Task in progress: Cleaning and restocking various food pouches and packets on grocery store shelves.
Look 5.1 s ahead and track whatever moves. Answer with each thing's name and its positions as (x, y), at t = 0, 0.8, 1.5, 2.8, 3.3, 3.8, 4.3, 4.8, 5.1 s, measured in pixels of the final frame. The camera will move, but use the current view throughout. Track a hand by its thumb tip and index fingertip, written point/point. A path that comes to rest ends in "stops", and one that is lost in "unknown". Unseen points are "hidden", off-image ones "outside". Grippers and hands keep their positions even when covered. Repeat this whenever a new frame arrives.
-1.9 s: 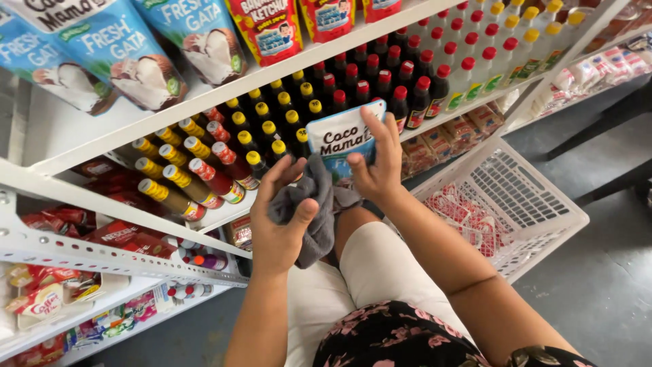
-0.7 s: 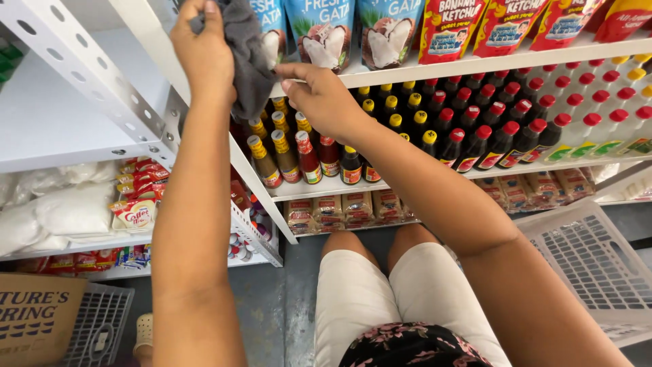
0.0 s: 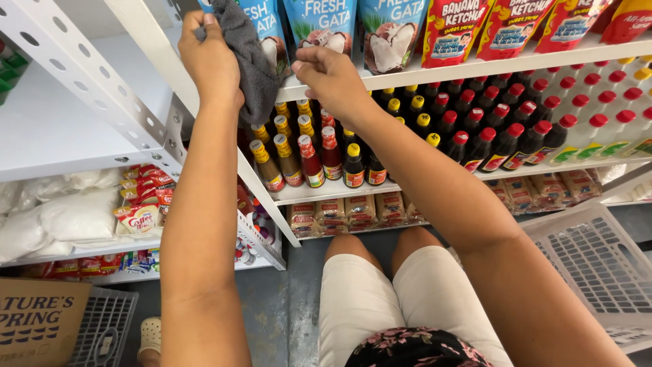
gray cleaning cloth: (250, 63) (252, 108) (259, 91) (476, 263) (486, 263) (489, 247) (485, 233) (607, 244) (593, 268)
blue Coco Mama coconut milk pouch: (260, 31) (251, 41) (262, 35) hidden hidden hidden hidden hidden hidden
blue Coco Mama coconut milk pouch: hidden hidden hidden (476, 273) (476, 273) (472, 262) (527, 262) (588, 268) (647, 246)
left hand: (209, 13)/(218, 22) (250, 84)/(254, 77) (256, 58)/(247, 60) (477, 269)/(487, 244) (484, 240)/(491, 245) (481, 240)/(482, 232) (475, 206)/(482, 212) (606, 278)/(628, 249) (596, 296)/(625, 273)
right hand: (295, 66)/(295, 55) (266, 74)/(271, 84) (270, 35)/(269, 62) (566, 255)/(558, 253) (467, 272)/(477, 267) (457, 273)/(470, 262) (511, 264)/(507, 256) (632, 287)/(555, 240) outside/(591, 234)

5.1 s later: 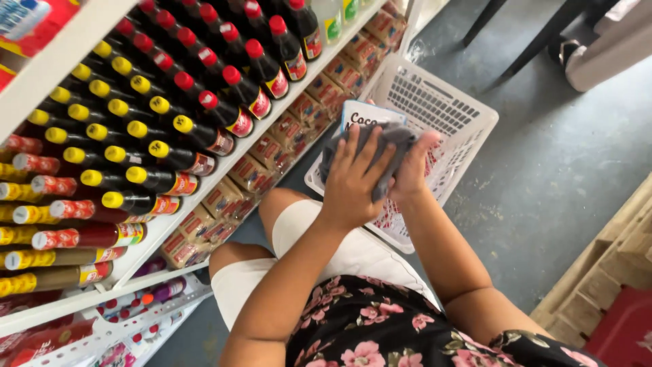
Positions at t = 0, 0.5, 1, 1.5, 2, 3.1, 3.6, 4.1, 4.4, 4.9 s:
gray cleaning cloth: (372, 155) (322, 181) (366, 188) (405, 142) (370, 194) (72, 286) outside outside outside outside
blue Coco Mama coconut milk pouch: (367, 131) (382, 139) (398, 143) (397, 179) (400, 126) (159, 225) outside outside outside outside
left hand: (389, 178)/(393, 142) (329, 188)/(330, 164) (375, 201)/(364, 175) (416, 171)/(422, 132) (370, 212)/(370, 190) (110, 266)/(63, 259) outside outside outside outside
right hand: (440, 133)/(358, 119) (430, 113)/(372, 102) (428, 117)/(377, 103) (406, 121)/(365, 98) (424, 91)/(404, 62) (133, 244)/(128, 205) outside outside outside outside

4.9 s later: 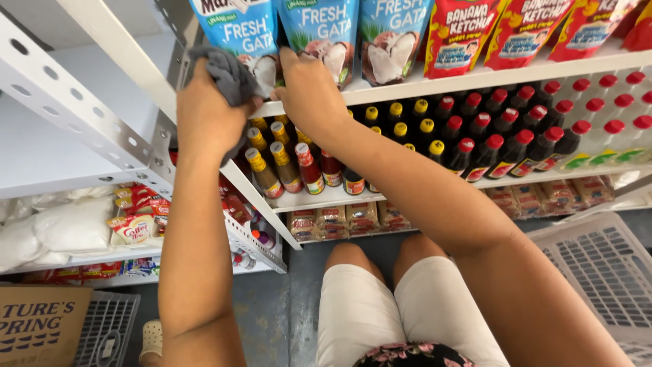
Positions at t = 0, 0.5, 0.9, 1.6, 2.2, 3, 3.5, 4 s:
gray cleaning cloth: (228, 76) (235, 81) (242, 88) (412, 163) (552, 236) (610, 212) (635, 189) outside
blue Coco Mama coconut milk pouch: (244, 36) (251, 28) (274, 63) stops
large deep white plastic basket: (596, 275) (596, 275) (596, 275) (596, 275) (596, 275) outside outside outside
left hand: (260, 102)/(221, 69) (257, 97)/(230, 79) (263, 103)/(236, 83) (435, 173)/(419, 148) (534, 238)/(566, 217) (587, 218)/(623, 196) (631, 216)/(650, 179) outside
right hand: (277, 93)/(287, 68) (277, 92)/(289, 59) (293, 109)/(299, 93) (501, 255)/(517, 245) (593, 363)/outside outside outside outside

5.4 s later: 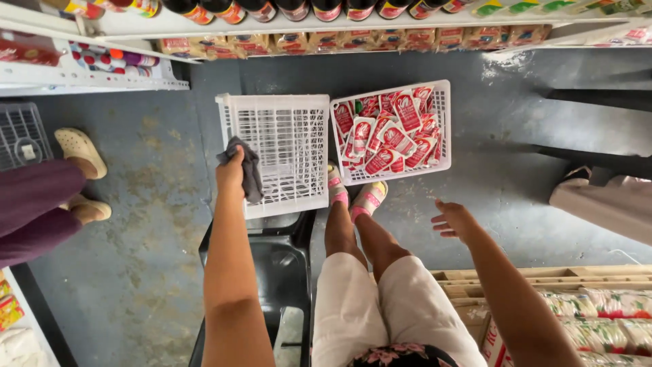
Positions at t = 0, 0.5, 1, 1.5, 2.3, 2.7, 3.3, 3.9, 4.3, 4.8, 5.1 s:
gray cleaning cloth: (244, 168) (237, 152) (323, 166) (341, 159) (346, 163) (356, 190) (220, 201) (167, 171) (235, 153) (243, 152) (254, 189)
large deep white plastic basket: (275, 153) (268, 134) (265, 146) stops
white basket of red soy sauce pouches: (391, 133) (391, 133) (391, 133) (394, 143) (401, 154) (429, 189) (316, 195) (250, 161) (237, 158) stops
red Silver Swan soy sauce pouch: (395, 139) (395, 139) (395, 139) (405, 143) (404, 156) (431, 197) (317, 215) (242, 164) (252, 161) (261, 161) (263, 190)
left hand: (239, 144)/(240, 156) (243, 138)/(227, 142) (330, 168)/(322, 165) (352, 158)/(338, 159) (353, 157)/(345, 162) (365, 185)/(357, 186) (228, 190)/(223, 187) (170, 159)/(159, 166) (239, 153)/(220, 139) (243, 146)/(229, 143) (257, 182)/(241, 167)
right hand: (435, 200)/(435, 207) (431, 206)/(433, 213) (443, 195)/(452, 198) (446, 142)/(462, 135) (447, 148)/(448, 152) (490, 190)/(488, 189) (401, 190)/(397, 191) (325, 145)/(327, 149) (335, 161)/(356, 144) (337, 200)/(344, 184) (316, 229)/(322, 197)

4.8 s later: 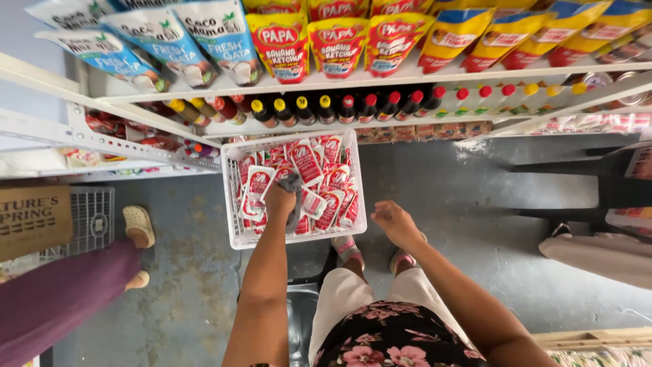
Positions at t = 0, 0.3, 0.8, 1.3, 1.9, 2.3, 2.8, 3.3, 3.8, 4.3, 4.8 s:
gray cleaning cloth: (291, 191) (313, 201) (408, 228) (520, 199) (548, 285) (574, 270) outside (524, 272) outside hidden hidden
red Silver Swan soy sauce pouch: (306, 198) (320, 201) (437, 213) (489, 232) (567, 183) (534, 194) (589, 279) (624, 178) outside hidden hidden
left hand: (293, 185)/(281, 184) (317, 194)/(305, 185) (415, 217)/(394, 177) (505, 236)/(555, 204) (528, 305)/(553, 282) (584, 298)/(580, 261) (628, 281)/outside (565, 303)/(525, 238) outside unknown
right hand: (373, 214)/(377, 204) (363, 225)/(367, 201) (424, 213)/(423, 169) (543, 215)/(460, 184) (615, 181)/(521, 151) (574, 169)/(483, 146) (606, 213)/(515, 176) outside/(608, 137) outside outside unknown

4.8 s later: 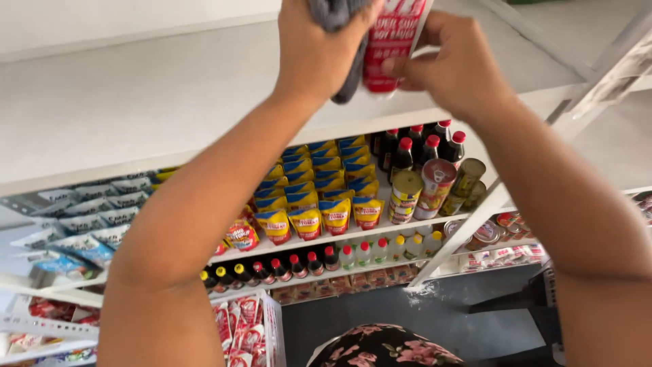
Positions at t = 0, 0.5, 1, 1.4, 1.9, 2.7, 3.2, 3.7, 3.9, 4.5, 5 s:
gray cleaning cloth: (341, 25) outside outside outside outside outside outside outside outside (121, 268) (237, 303)
red Silver Swan soy sauce pouch: (394, 39) outside outside outside outside outside outside outside outside hidden hidden
left hand: (373, 3)/outside outside outside outside outside outside outside outside (289, 11)/outside (151, 262)/(126, 244) (244, 310)/(235, 298)
right hand: (390, 67)/(388, 44) outside outside outside outside outside outside unknown

